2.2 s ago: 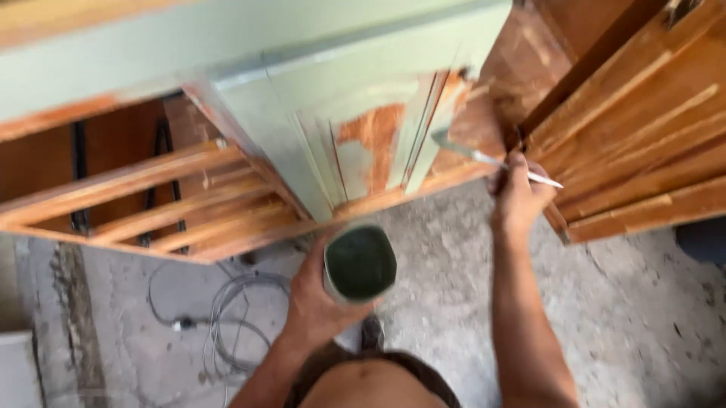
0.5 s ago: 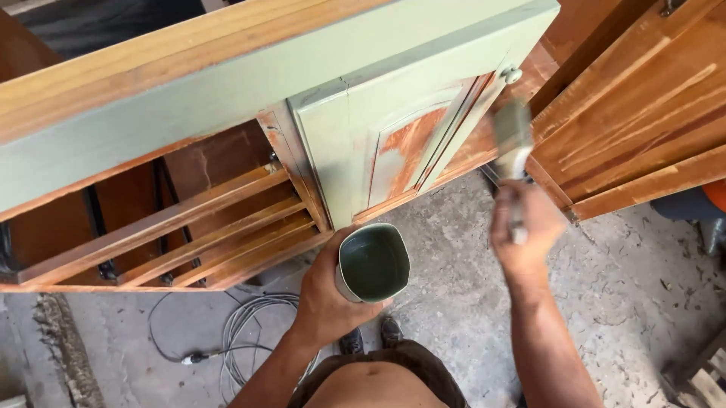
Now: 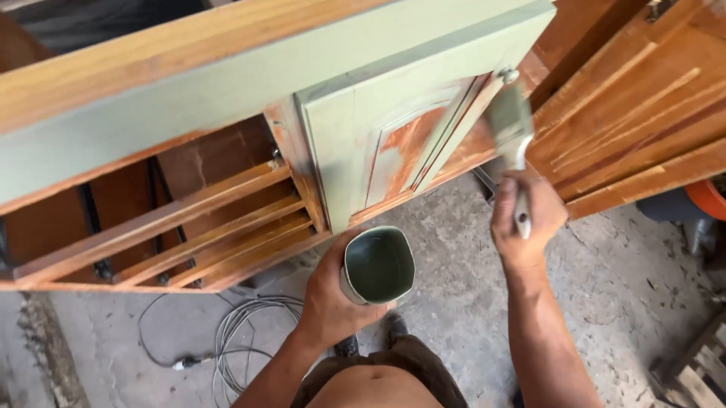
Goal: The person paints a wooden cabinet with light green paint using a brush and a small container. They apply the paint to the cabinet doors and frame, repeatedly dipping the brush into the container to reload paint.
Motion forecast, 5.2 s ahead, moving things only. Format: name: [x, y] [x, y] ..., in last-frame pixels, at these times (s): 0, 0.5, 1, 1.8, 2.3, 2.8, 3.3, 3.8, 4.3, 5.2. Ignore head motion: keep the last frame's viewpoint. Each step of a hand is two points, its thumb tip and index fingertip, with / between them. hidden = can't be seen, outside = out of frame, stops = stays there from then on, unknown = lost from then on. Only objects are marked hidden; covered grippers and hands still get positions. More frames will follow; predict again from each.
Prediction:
small paint container: [378, 266] [423, 266] [450, 268] [450, 255] [431, 256] [421, 257] [409, 256] [405, 258] [373, 269] [347, 264]
white-handled paintbrush: [516, 156] [489, 143] [557, 97] [523, 130] [540, 116] [511, 136] [456, 183] [461, 206] [426, 197] [445, 175]
left hand: [393, 306]/[362, 232] [446, 298]/[405, 234] [474, 297]/[431, 240] [471, 284]/[417, 222] [455, 286]/[407, 227] [445, 287]/[390, 225] [435, 284]/[382, 224] [430, 285]/[377, 225] [398, 299]/[346, 234] [362, 298]/[325, 229]
right hand: [511, 179]/[505, 178] [491, 173]/[487, 184] [572, 91]/[572, 95] [535, 128]/[531, 137] [557, 121]/[556, 124] [528, 138]/[526, 136] [458, 179]/[456, 183] [465, 220]/[461, 217] [417, 209]/[424, 215] [433, 187]/[437, 192]

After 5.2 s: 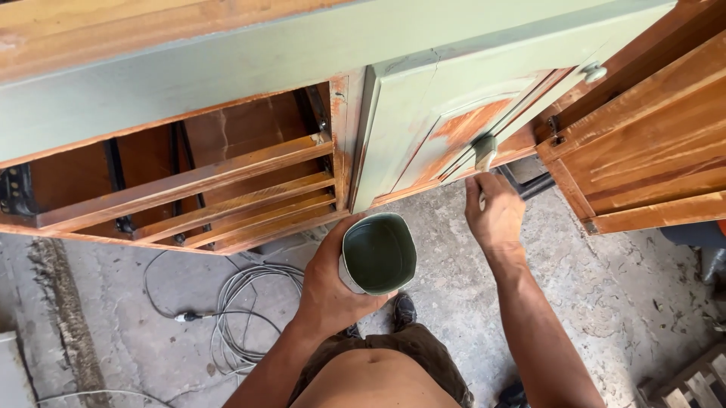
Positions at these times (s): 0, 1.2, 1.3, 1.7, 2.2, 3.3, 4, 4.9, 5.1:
small paint container: [378, 254] [377, 252] [376, 253] [383, 258] [385, 258] [393, 268] [402, 275] [439, 283] [436, 280]
white-handled paintbrush: [482, 170] [529, 149] [516, 172] [614, 127] [580, 133] [589, 140] [548, 151] [619, 143] [574, 147]
left hand: [389, 290]/[359, 213] [393, 291]/[362, 214] [394, 293]/[363, 216] [397, 296]/[369, 221] [399, 298]/[370, 222] [404, 309]/[379, 234] [412, 315]/[382, 240] [455, 320]/[424, 245] [453, 320]/[421, 246]
right hand: [468, 181]/[471, 187] [504, 179]/[507, 190] [503, 194]/[500, 203] [578, 165]/[572, 180] [564, 160]/[557, 183] [571, 169]/[560, 190] [528, 181]/[526, 194] [653, 168]/[631, 182] [593, 145]/[584, 164]

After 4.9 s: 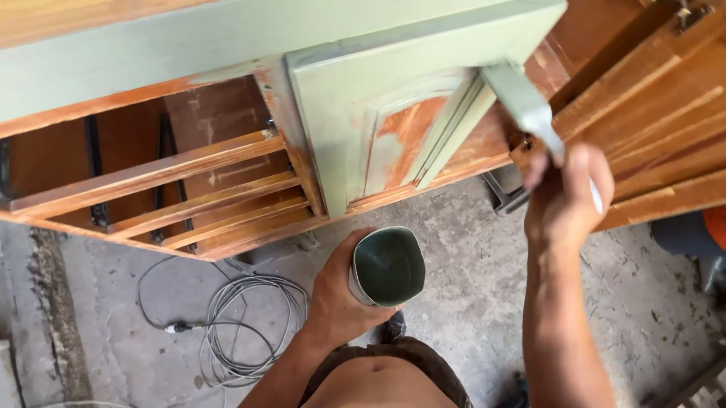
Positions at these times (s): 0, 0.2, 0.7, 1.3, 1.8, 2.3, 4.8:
white-handled paintbrush: [544, 131] [518, 141] [538, 123] [571, 131] [578, 128] [528, 136] [495, 180]
left hand: [403, 303]/[372, 231] [402, 303]/[370, 232] [407, 302]/[377, 227] [397, 305]/[367, 230] [399, 310]/[371, 237] [391, 313]/[365, 241] unknown
right hand: [573, 152]/[560, 168] [534, 139]/[527, 157] [550, 128]/[534, 137] [603, 144]/[583, 159] [606, 128]/[596, 148] [538, 135]/[536, 137] [497, 195]/[492, 200]

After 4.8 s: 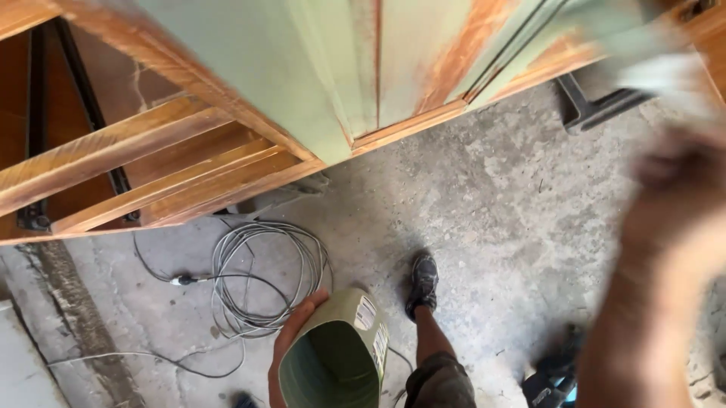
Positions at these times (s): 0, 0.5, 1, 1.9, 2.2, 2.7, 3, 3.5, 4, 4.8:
small paint container: hidden [384, 293] [421, 253] [429, 243] [421, 239] [412, 237] [384, 247] [357, 290] [358, 292] [316, 296]
white-handled paintbrush: [664, 79] [578, 257] [518, 274] [454, 252] [488, 269] [530, 260] [507, 211] [436, 175] [417, 187] [445, 198]
right hand: [659, 113]/[649, 127] [601, 278]/[592, 274] [535, 288]/[517, 271] [446, 253]/[451, 251] [477, 277]/[480, 274] [546, 281]/[537, 258] [532, 236]/[529, 216] [449, 186]/[453, 179] [436, 192]/[434, 189] [450, 212]/[455, 207]

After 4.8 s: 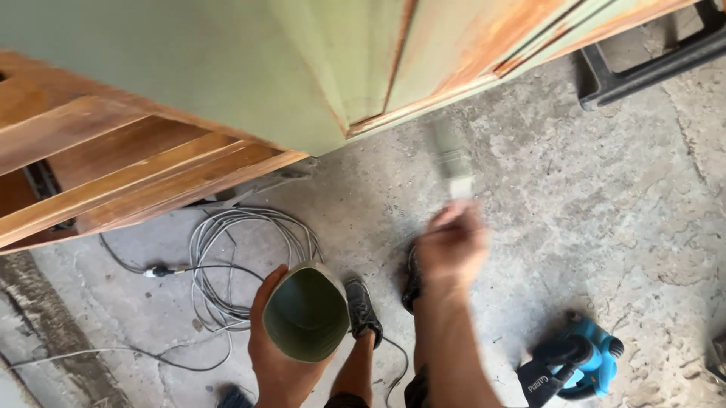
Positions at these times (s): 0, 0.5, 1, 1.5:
small paint container: [306, 312] [284, 318] [283, 329] [286, 334]
white-handled paintbrush: [459, 187] [504, 164] [487, 148] [489, 158]
left hand: [349, 328]/[276, 273] [328, 339]/[253, 284] [332, 343]/[255, 291] [332, 348]/[252, 298]
right hand: [466, 204]/[471, 197] [496, 199]/[503, 193] [492, 172]/[491, 168] [500, 175]/[492, 167]

